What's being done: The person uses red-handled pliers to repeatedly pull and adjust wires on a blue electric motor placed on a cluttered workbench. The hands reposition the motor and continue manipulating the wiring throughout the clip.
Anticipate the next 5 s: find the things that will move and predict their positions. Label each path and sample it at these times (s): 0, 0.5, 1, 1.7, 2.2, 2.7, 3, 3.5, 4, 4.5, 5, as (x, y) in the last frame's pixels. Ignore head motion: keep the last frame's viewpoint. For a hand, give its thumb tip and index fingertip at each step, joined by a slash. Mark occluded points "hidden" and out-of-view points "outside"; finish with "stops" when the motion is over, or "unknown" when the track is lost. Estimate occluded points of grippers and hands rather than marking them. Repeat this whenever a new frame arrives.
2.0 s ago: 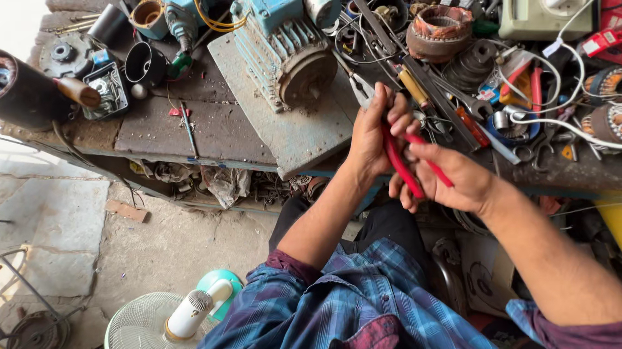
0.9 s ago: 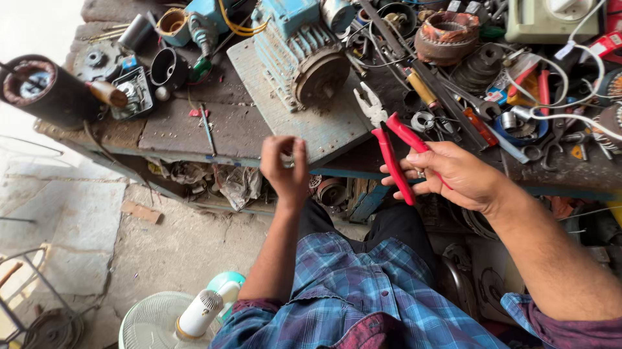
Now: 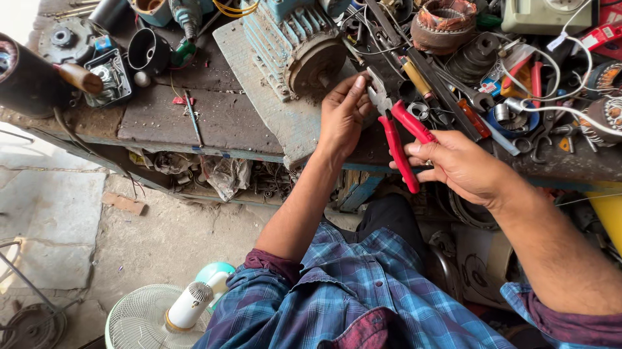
red-handled pliers: (395, 121) (394, 110) (400, 90) (393, 112) (397, 106) (399, 104) (397, 104) (392, 93) (389, 101) (385, 136) (389, 104)
left hand: (358, 80)/(368, 74) (355, 72)/(364, 70) (335, 86)/(383, 86) (265, 119)/(271, 126) (391, 87)/(396, 79) (393, 78)/(398, 78) (399, 67)/(395, 69) (379, 62)/(390, 68) (370, 42)/(380, 66) (374, 92)/(382, 88) (386, 77)/(388, 72)
right hand: (415, 146)/(395, 142) (418, 130)/(399, 136) (401, 134)/(421, 120) (418, 134)/(394, 127) (417, 133)/(400, 130) (413, 124)/(400, 121) (408, 124)/(398, 118) (398, 137)/(422, 111) (441, 116)/(400, 120) (404, 168)/(385, 149) (404, 138)/(391, 116)

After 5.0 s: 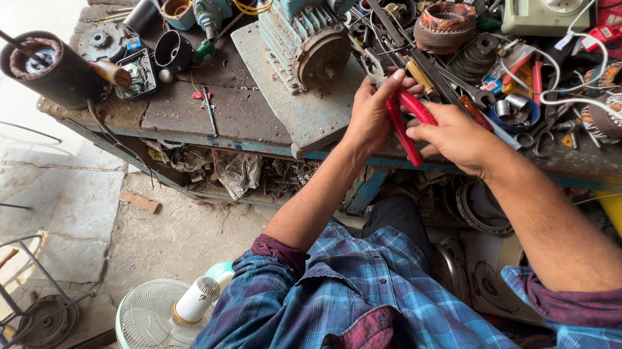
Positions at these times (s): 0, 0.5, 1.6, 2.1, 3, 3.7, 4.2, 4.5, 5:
red-handled pliers: (397, 100) (392, 93) (407, 105) (401, 101) (411, 114) (403, 98) (410, 112) (410, 109) (403, 104)
left hand: (394, 74)/(396, 72) (391, 68)/(399, 61) (401, 52)/(400, 73) (389, 56)/(397, 72) (401, 62)/(402, 85) (376, 71)/(411, 64) (409, 61)/(405, 78) (404, 61)/(409, 75) (391, 66)/(404, 60)
right hand: (410, 131)/(398, 111) (416, 115)/(389, 125) (446, 110)/(416, 117) (444, 103)/(442, 135) (455, 109)/(426, 122) (406, 137)/(419, 131) (420, 133)/(443, 119) (446, 109)/(435, 133) (431, 113)/(416, 129)

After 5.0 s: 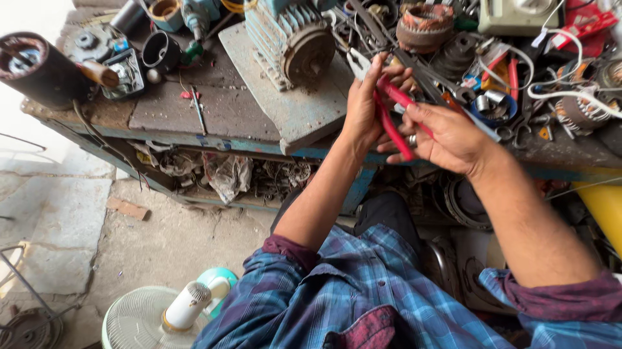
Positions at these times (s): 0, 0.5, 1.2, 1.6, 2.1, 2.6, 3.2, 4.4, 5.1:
red-handled pliers: (386, 97) (385, 102) (382, 95) (378, 101) (380, 105) (380, 93) (387, 108) (379, 94) (382, 109)
left hand: (374, 60)/(387, 55) (387, 76)/(382, 64) (376, 63)/(380, 66) (363, 55)/(371, 68) (366, 53)/(376, 68) (357, 56)/(371, 62) (374, 50)/(371, 66) (365, 51)/(379, 58) (381, 61)/(379, 74)
right hand: (413, 105)/(400, 121) (416, 103)/(390, 108) (389, 135)/(403, 118) (388, 138)/(411, 119) (420, 105)/(412, 134) (387, 124)/(407, 121) (388, 126)/(414, 103) (382, 133)/(407, 115) (402, 113)/(409, 106)

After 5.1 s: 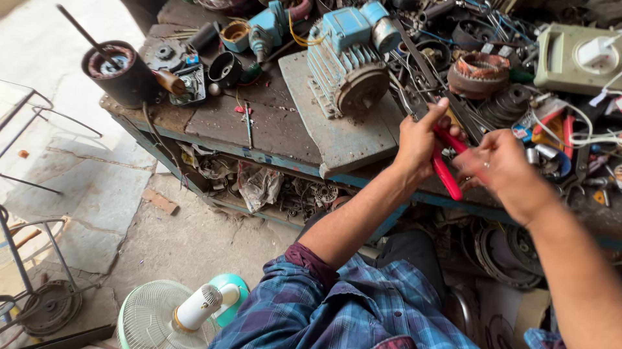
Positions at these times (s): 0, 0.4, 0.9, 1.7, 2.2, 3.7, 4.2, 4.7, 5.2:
red-handled pliers: (439, 145) (440, 133) (446, 132) (442, 133) (439, 139) (444, 126) (444, 131) (444, 118) (452, 152)
left hand: (446, 99)/(441, 111) (440, 100)/(446, 105) (427, 96)/(451, 107) (433, 90)/(453, 100) (440, 91)/(443, 111) (413, 99)/(453, 101) (434, 93)/(447, 110) (404, 128)/(426, 132) (325, 181)/(321, 180)
right hand: (462, 153)/(468, 147) (474, 149)/(457, 163) (443, 178)/(473, 156) (477, 136)/(455, 154) (438, 180)/(469, 159) (453, 171)/(481, 150) (478, 140)/(460, 141) (447, 154)/(489, 146) (453, 180)/(467, 181)

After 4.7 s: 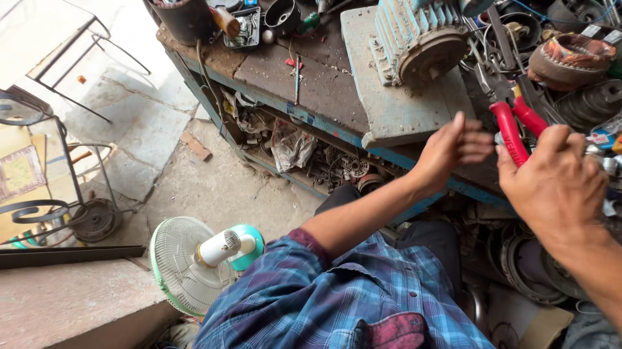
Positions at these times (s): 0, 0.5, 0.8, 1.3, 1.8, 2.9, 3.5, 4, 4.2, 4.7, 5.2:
red-handled pliers: (509, 111) (504, 153) (478, 223) (454, 233) (461, 155) (480, 127) (483, 120) (479, 118) (477, 120) (482, 122) (482, 121)
blue electric motor on base plate: (420, 34) (420, 34) (416, 47) (424, 45) (416, 54) stops
left hand: (458, 118)/(480, 126) (359, 160)/(355, 159) (382, 127)/(359, 108) (382, 113)/(364, 101) (397, 120)/(384, 107) (471, 138)/(466, 131) (455, 144)/(480, 107) (450, 118)/(474, 125) (459, 108)/(469, 120) (463, 113)/(462, 126) (448, 101)/(468, 121)
right hand: (503, 152)/(556, 151) (498, 183)/(514, 187) (461, 246)/(460, 244) (447, 255)/(437, 246) (469, 190)/(458, 198) (493, 149)/(477, 156) (504, 141)/(481, 143) (474, 156)/(501, 145) (488, 146)/(473, 141) (506, 145)/(473, 149) (475, 153)/(506, 144)

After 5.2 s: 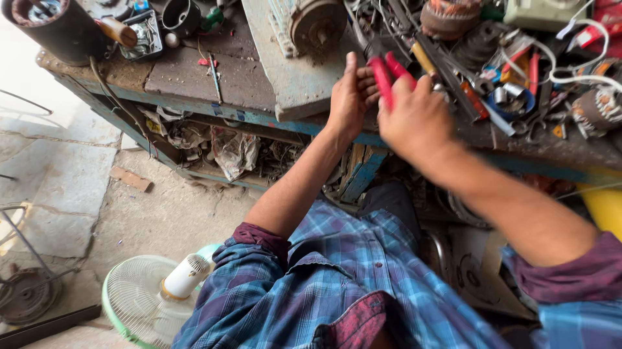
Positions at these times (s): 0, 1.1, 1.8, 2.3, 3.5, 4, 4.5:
red-handled pliers: (383, 66) (386, 68) (384, 67) (384, 63) (387, 64) (389, 77) (392, 81)
left hand: (350, 55)/(375, 70) (368, 56)/(375, 63) (367, 53)/(374, 58) (355, 49)/(373, 59) (350, 57)/(369, 52) (362, 46)/(372, 41) (371, 50)/(378, 54)
right hand: (385, 98)/(409, 82) (411, 76)/(406, 103) (412, 69)/(382, 82) (397, 112)/(413, 51) (393, 110)/(418, 61) (402, 101)/(386, 85) (405, 103)/(391, 93)

